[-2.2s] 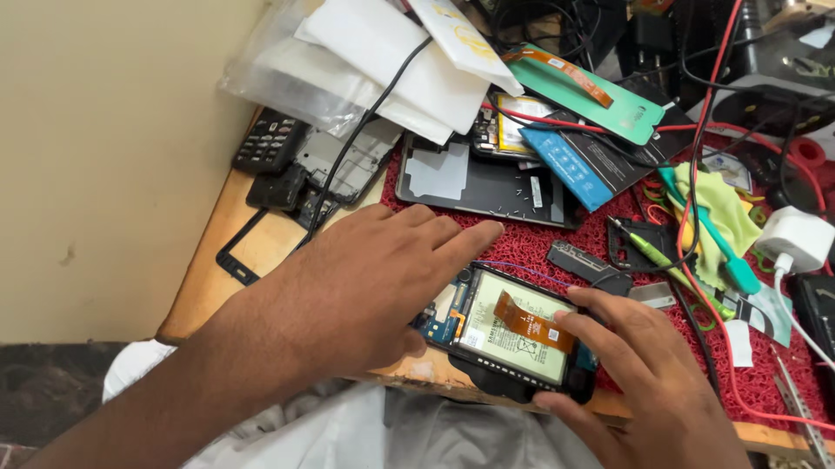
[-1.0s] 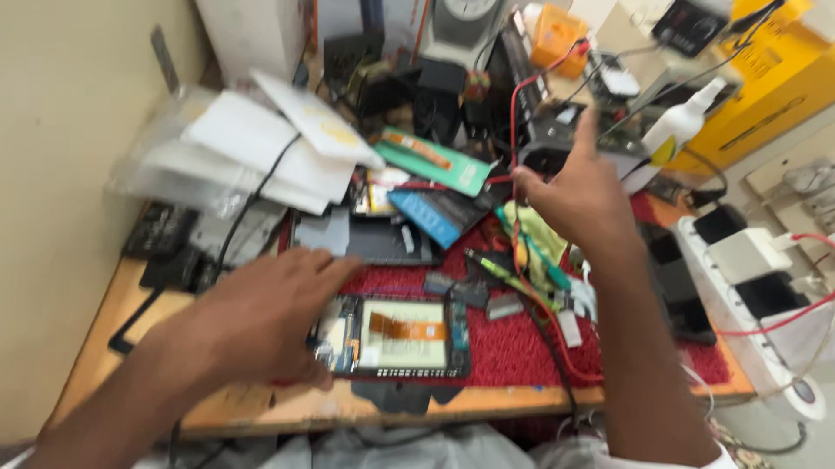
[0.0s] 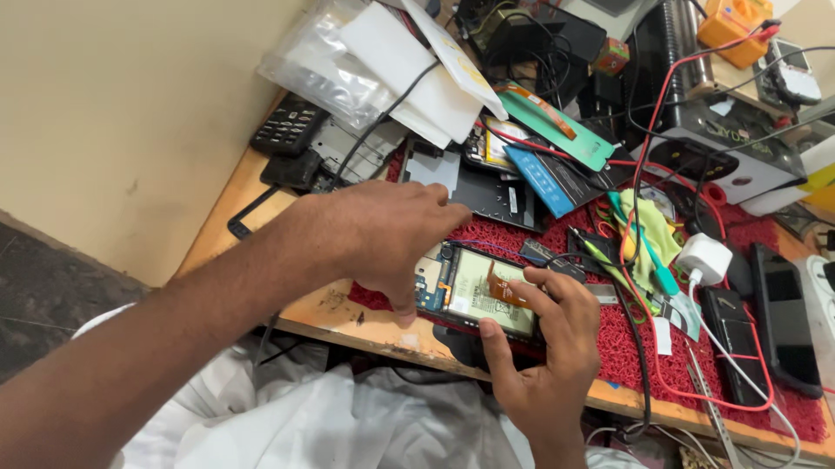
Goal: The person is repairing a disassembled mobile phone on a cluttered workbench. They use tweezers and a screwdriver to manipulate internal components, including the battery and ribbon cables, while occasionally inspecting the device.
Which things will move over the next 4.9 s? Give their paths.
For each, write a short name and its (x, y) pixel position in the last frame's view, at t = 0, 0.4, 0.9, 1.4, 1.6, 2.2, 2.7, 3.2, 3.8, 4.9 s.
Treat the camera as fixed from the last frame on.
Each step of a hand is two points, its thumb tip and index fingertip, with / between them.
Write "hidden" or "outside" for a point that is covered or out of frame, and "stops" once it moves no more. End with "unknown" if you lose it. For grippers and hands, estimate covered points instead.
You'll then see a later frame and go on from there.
opened smartphone with exposed battery: (476, 289) (476, 289) (474, 289) (485, 292) (487, 295) (471, 286) (471, 286) (467, 279) (446, 303) (467, 302)
metal tweezers: (706, 401) (706, 401) (706, 401) (693, 388) (692, 391) (704, 369) (492, 347) (477, 377) (527, 346) (544, 358)
left hand: (393, 324)/(454, 222) (397, 318)/(455, 226) (406, 317)/(466, 215) (410, 318)/(474, 225) (404, 317)/(469, 226) (401, 315)/(454, 221) (393, 297)/(433, 197) (380, 285)/(420, 183) (384, 323)/(394, 211) (447, 361)/(422, 267)
right hand: (488, 319)/(515, 284) (497, 319)/(517, 289) (562, 319)/(575, 304) (693, 401)/(703, 396) (687, 401)/(697, 393) (715, 412)/(726, 381) (494, 359)/(503, 338) (488, 382)/(501, 362) (515, 338)/(517, 305) (520, 359)/(526, 329)

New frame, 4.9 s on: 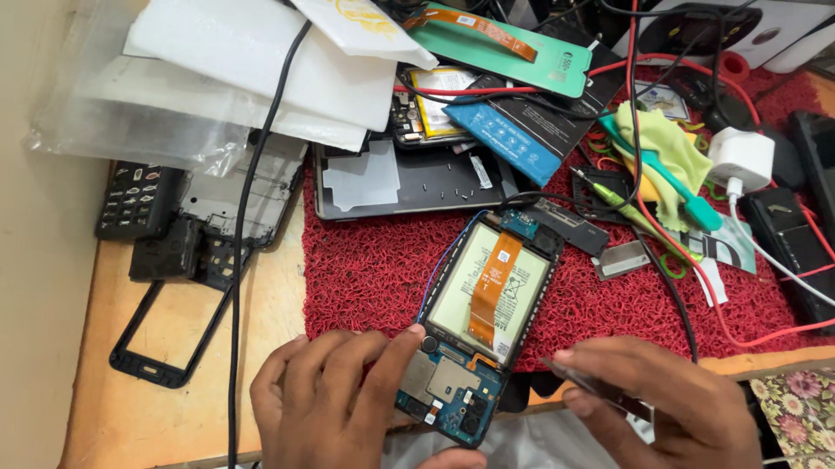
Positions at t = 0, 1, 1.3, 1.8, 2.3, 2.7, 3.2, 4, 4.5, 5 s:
opened smartphone with exposed battery: (479, 323) (472, 322) (471, 320) (485, 318) (503, 343) (655, 215) (624, 277) (594, 303) (608, 296) (612, 295)
metal tweezers: (600, 388) (524, 464) (529, 466) (598, 422) outside outside hidden hidden hidden hidden
left hand: (478, 454)/(404, 332) (466, 452)/(431, 446) (461, 446)/(430, 439) (462, 428)/(442, 384) outside/(472, 452) (521, 311)/(540, 258) unknown
right hand: (570, 400)/(567, 359) outside/(525, 450) outside/(530, 445) (532, 388)/(535, 318) (546, 404)/(528, 350) (769, 250)/(738, 301) (703, 310)/(684, 264) (650, 350)/(659, 295) (688, 343)/(678, 310) (693, 350)/(679, 314)

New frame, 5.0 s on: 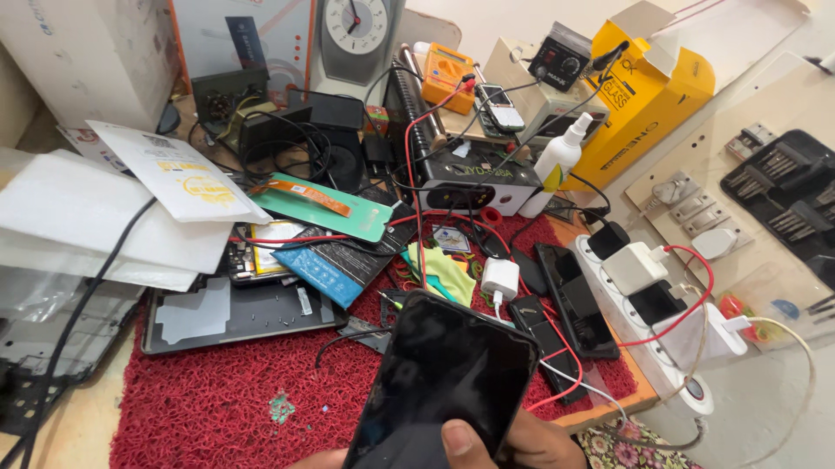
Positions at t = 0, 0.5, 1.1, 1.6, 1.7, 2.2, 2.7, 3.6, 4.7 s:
opened smartphone with exposed battery: (441, 397) (433, 406) (412, 429) (426, 417) (426, 416) (426, 413) (440, 412) (459, 416) (284, 429)
metal tweezers: hidden (551, 399) (533, 418) (546, 413) (548, 411) (549, 413) (558, 423) (570, 440) outside
left hand: (360, 466)/(376, 432) outside/(344, 443) outside/(321, 446) outside/(326, 456) outside/(325, 457) outside/(325, 457) outside/(329, 467) outside outside/(152, 407)
right hand: (458, 429)/(454, 402) (509, 369)/(481, 395) (494, 377)/(460, 402) (498, 371)/(470, 366) (498, 373)/(472, 371) (503, 377)/(478, 389) (517, 394)/(494, 424) (530, 408)/(499, 419) outside/(309, 414)

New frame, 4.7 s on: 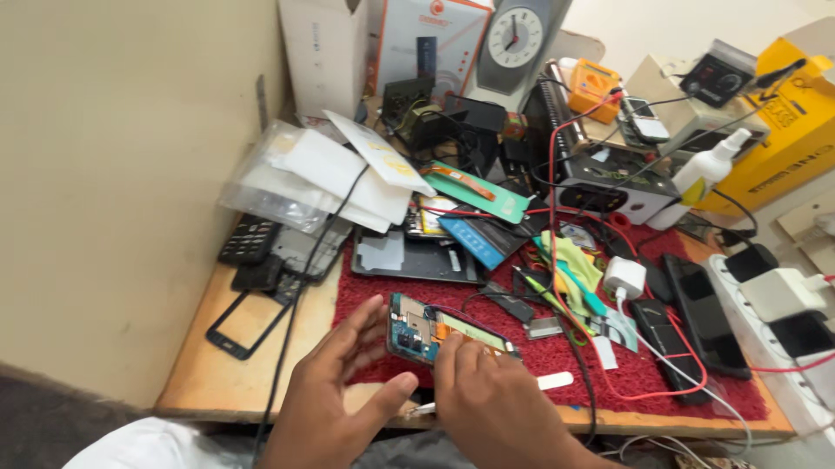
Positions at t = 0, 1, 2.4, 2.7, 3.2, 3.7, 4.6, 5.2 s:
opened smartphone with exposed battery: (450, 336) (401, 341) (403, 346) (413, 346) (409, 343) (414, 340) (409, 344) (424, 349)
metal tweezers: (425, 409) (406, 344) (408, 332) (417, 322) (410, 330) (468, 351) (427, 345) (491, 354)
left hand: (404, 380)/(374, 297) (395, 387)/(368, 271) (396, 387)/(366, 272) (398, 385)/(366, 266) (398, 383)/(365, 271) (399, 372)/(380, 297) (391, 332)/(389, 325) (382, 337)/(382, 287)
right hand: (461, 380)/(462, 335) (432, 341)/(394, 316) (429, 341)/(398, 325) (434, 334)/(397, 321) (428, 337)/(395, 326) (430, 337)/(430, 323) (415, 348)/(408, 327) (467, 351)/(460, 340)

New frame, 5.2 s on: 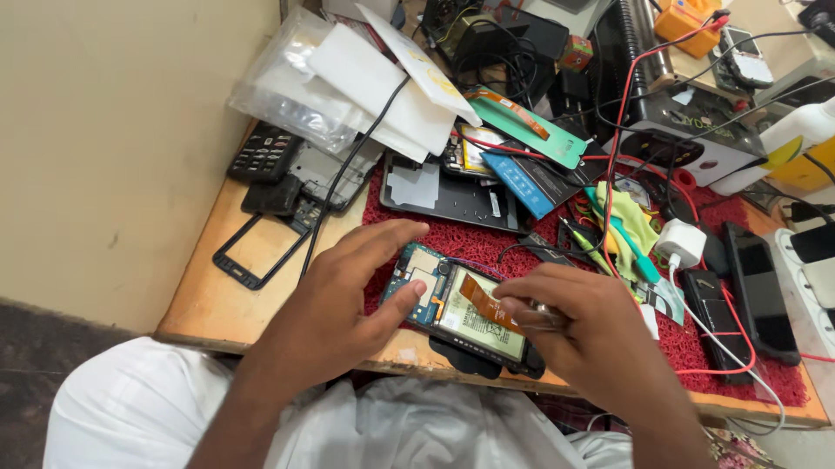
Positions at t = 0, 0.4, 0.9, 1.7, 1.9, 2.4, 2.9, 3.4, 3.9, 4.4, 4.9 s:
metal tweezers: (538, 319) (494, 305) (596, 393) (638, 420) (634, 431) (669, 401) (687, 381) (726, 440) outside (791, 427) (753, 437)
left hand: (417, 289)/(421, 230) (407, 296)/(408, 246) (322, 227)/(335, 173) (313, 268)/(348, 171) (370, 279)/(391, 184) (487, 286)/(461, 203) (561, 289)/(559, 247) (580, 333)/(571, 260) (530, 348)/(568, 324) (473, 344)/(506, 342) (558, 345)/(507, 235)
right hand: (509, 313)/(502, 300) (480, 308)/(458, 280) (581, 340)/(590, 241) (626, 401)/(608, 223) (622, 434)/(589, 236) (651, 358)/(664, 243) (652, 323)/(651, 276) (717, 335)/(727, 321) (834, 407)/outside (720, 398)/(729, 404) (668, 393)/(730, 288)

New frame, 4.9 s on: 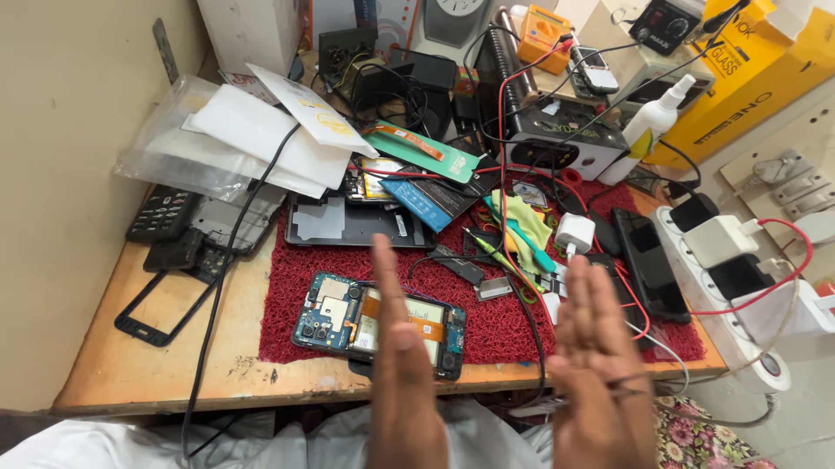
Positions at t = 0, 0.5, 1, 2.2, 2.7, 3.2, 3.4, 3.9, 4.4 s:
opened smartphone with exposed battery: (370, 324) (370, 324) (370, 324) (370, 324) (370, 324) (391, 319) (392, 315) (367, 319) (366, 314)
metal tweezers: (616, 384) (530, 375) (532, 379) hidden hidden hidden hidden (436, 293) (385, 275)
left hand: (402, 331)/(382, 246) (408, 335)/(424, 262) (423, 341)/(452, 268) (434, 318)/(451, 255) (311, 292)/(271, 235) (370, 344)/(334, 259) (368, 337)/(338, 260) (362, 350)/(310, 248) (360, 350)/(294, 240)
right hand: (548, 362)/(583, 260) (496, 357)/(508, 260) (495, 356)/(496, 266) (479, 330)/(490, 253) (595, 332)/(595, 283) (521, 331)/(519, 322) (485, 332)/(478, 314) (411, 306)/(387, 261) (376, 289)/(344, 252)

